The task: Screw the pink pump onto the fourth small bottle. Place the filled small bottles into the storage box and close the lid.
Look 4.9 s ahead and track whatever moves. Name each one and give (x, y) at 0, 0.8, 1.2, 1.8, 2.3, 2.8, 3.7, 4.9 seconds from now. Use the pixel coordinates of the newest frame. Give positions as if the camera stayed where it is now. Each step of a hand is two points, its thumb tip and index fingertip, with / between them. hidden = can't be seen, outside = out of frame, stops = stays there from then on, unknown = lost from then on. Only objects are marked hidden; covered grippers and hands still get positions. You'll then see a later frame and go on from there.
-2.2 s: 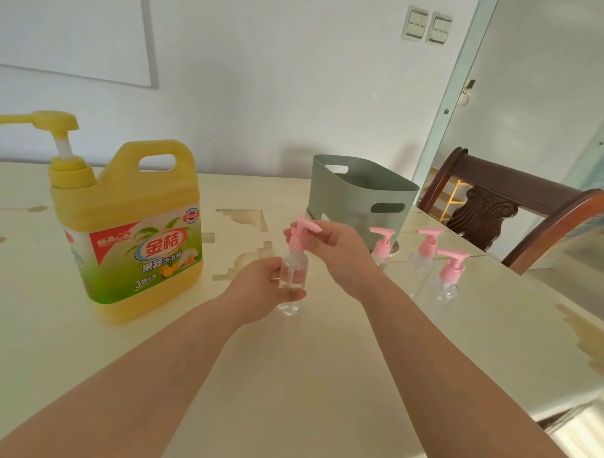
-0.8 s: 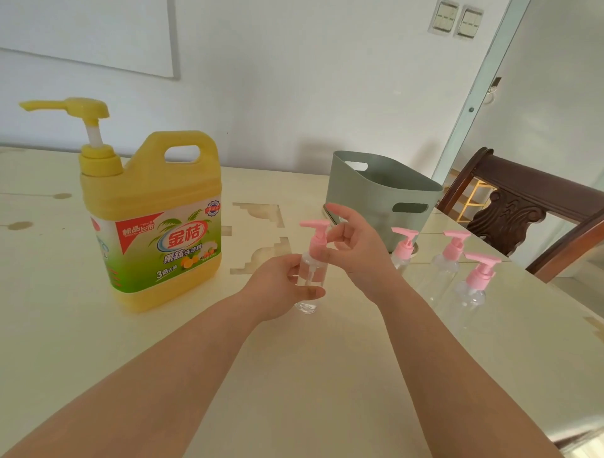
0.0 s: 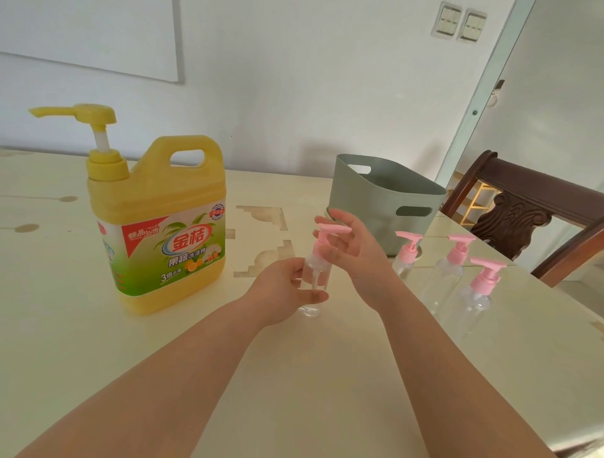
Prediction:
small clear bottle with pink pump: (317, 271) (333, 274) (348, 276) stops
yellow detergent jug: (165, 229) (165, 229) (165, 229) (165, 229) (177, 207) (183, 181) (178, 171) (173, 163)
left hand: (329, 292)/(323, 273) (332, 302)/(334, 271) (313, 294)/(331, 262) (118, 293)/(95, 279) (153, 254)/(129, 211) (160, 221)/(142, 181) (154, 214)/(141, 173) (261, 179)/(269, 154)
right hand: (313, 249)/(325, 215) (335, 246)/(362, 237) (358, 241)/(367, 210) (192, 243)/(237, 199) (184, 239)/(225, 201) (185, 209)/(227, 187) (181, 198)/(222, 180) (334, 151)/(339, 124)

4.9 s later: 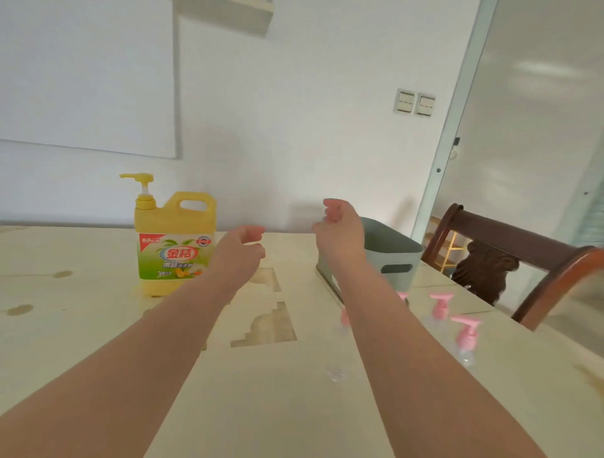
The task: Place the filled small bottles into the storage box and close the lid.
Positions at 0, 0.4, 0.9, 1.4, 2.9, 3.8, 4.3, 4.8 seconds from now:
small clear bottle with pink pump: (342, 345) (342, 345) (342, 345) (342, 345) (351, 364) (342, 286) (273, 349) (291, 379)
green storage box: (379, 260) (379, 260) (365, 263) (337, 242) (207, 344) (215, 345) (229, 344) (247, 350)
left hand: (258, 252)/(265, 229) (296, 247)/(302, 229) (256, 253)/(261, 234) (244, 245)/(248, 233) (79, 331)/(72, 335) (90, 314)/(90, 335) (103, 321)/(103, 341) (129, 332)/(128, 346)
right hand: (322, 226)/(325, 202) (383, 250)/(390, 248) (372, 253)/(374, 255) (372, 219)/(375, 209) (347, 306)/(339, 307) (357, 214)/(341, 217) (297, 243)/(287, 247) (278, 282)/(287, 286)

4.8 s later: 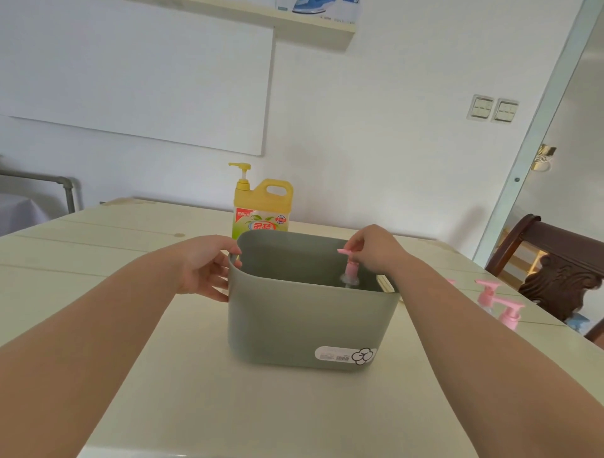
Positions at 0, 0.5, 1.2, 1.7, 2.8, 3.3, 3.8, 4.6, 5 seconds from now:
small clear bottle with pink pump: (349, 280) (414, 284) stops
small clear bottle with pink pump: (436, 311) (436, 311) (435, 311) (428, 282) (297, 275) (282, 276) (326, 276) stops
small clear bottle with pink pump: (484, 302) (484, 302) (484, 302) (484, 302) (484, 302) (484, 302) (484, 302) (484, 302) (482, 319)
green storage box: (309, 302) (314, 304) (328, 303) (328, 303) (320, 306) (320, 307) (321, 307) (373, 309) (378, 309)
left hand: (240, 260)/(239, 268) (246, 262)/(245, 271) (260, 263)/(260, 272) (261, 263)/(259, 272) (260, 260)/(260, 273) (260, 260)/(259, 274) (261, 260)/(260, 271) (312, 264)/(310, 273) (315, 264)/(314, 274)
right hand: (339, 250)/(346, 255) (422, 236)/(402, 237) (440, 283)/(433, 287) (436, 267)/(425, 254) (298, 262)/(292, 257) (285, 260)/(286, 257) (281, 258)/(279, 245) (471, 268)/(465, 259) (486, 300)/(480, 286)

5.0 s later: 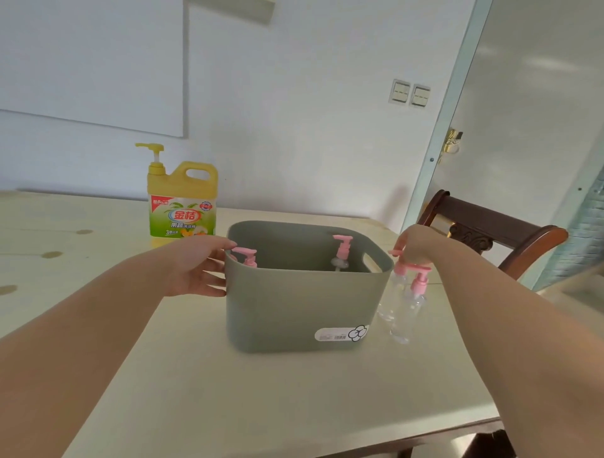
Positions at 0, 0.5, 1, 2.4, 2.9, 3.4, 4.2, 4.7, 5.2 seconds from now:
small clear bottle with pink pump: (394, 286) (384, 225) (301, 217) (276, 260) stops
small clear bottle with pink pump: (411, 304) (411, 304) (411, 304) (411, 304) (411, 304) (427, 316) (336, 214) (308, 255) (301, 261)
right hand: (402, 268)/(397, 256) (399, 195)/(390, 190) (331, 182)/(319, 182) (350, 206)/(335, 206) (414, 265)/(408, 269) (420, 273)/(409, 262) (372, 186)/(355, 174) (319, 235)/(304, 233) (310, 244)/(298, 247)

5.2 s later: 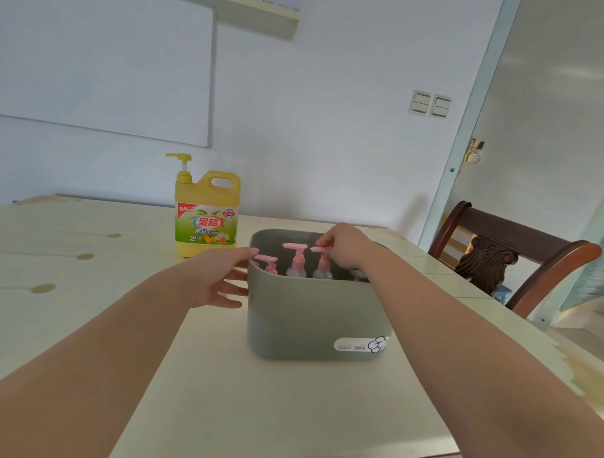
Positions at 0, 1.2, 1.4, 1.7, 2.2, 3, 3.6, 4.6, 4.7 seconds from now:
small clear bottle with pink pump: (323, 270) (265, 255) (265, 255) (265, 255) (265, 255) (265, 255) hidden hidden hidden
green storage box: (320, 297) (263, 280) stops
beige box lid: hidden (367, 268) (367, 268) (367, 268) (376, 271) (297, 200) (270, 243) stops
left hand: (260, 253)/(259, 268) (197, 239)/(197, 255) (197, 239)/(197, 254) (197, 238)/(196, 254) (197, 238)/(197, 255) (198, 237)/(200, 257) (202, 227)/(198, 256) (209, 222)/(199, 236) (208, 220)/(197, 233)
right hand: (330, 253)/(318, 256) (345, 285)/(337, 271) (342, 292)/(342, 282) (347, 295)/(349, 285) (369, 269)/(368, 260) (360, 188)/(360, 188) (320, 214)/(320, 217) (316, 228)/(315, 236) (317, 226)/(315, 234)

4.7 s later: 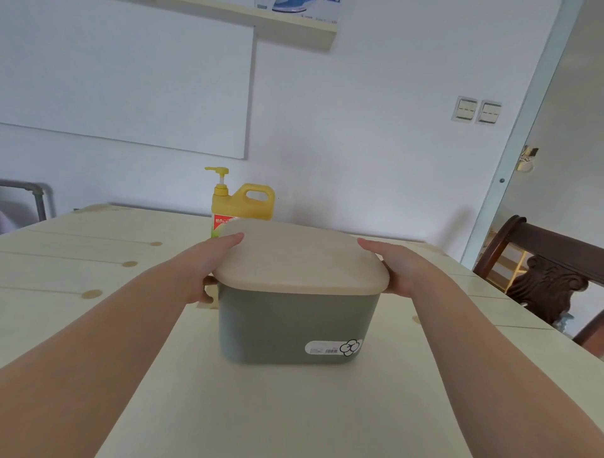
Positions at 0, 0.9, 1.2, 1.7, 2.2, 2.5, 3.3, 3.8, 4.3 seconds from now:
left hand: (242, 235)/(231, 248) (237, 223)/(233, 240) (239, 250)/(236, 257) (243, 278)/(241, 257) (237, 273)/(235, 237) (239, 266)/(232, 232) (236, 263)/(236, 250) (233, 267)/(234, 266) (239, 261)/(241, 253)
right hand: (353, 244)/(350, 251) (365, 237)/(357, 247) (358, 256)/(353, 253) (361, 253)/(355, 259) (361, 240)/(357, 248) (357, 237)/(352, 249) (354, 260)/(353, 265) (354, 262)/(366, 254) (354, 263)/(353, 258)

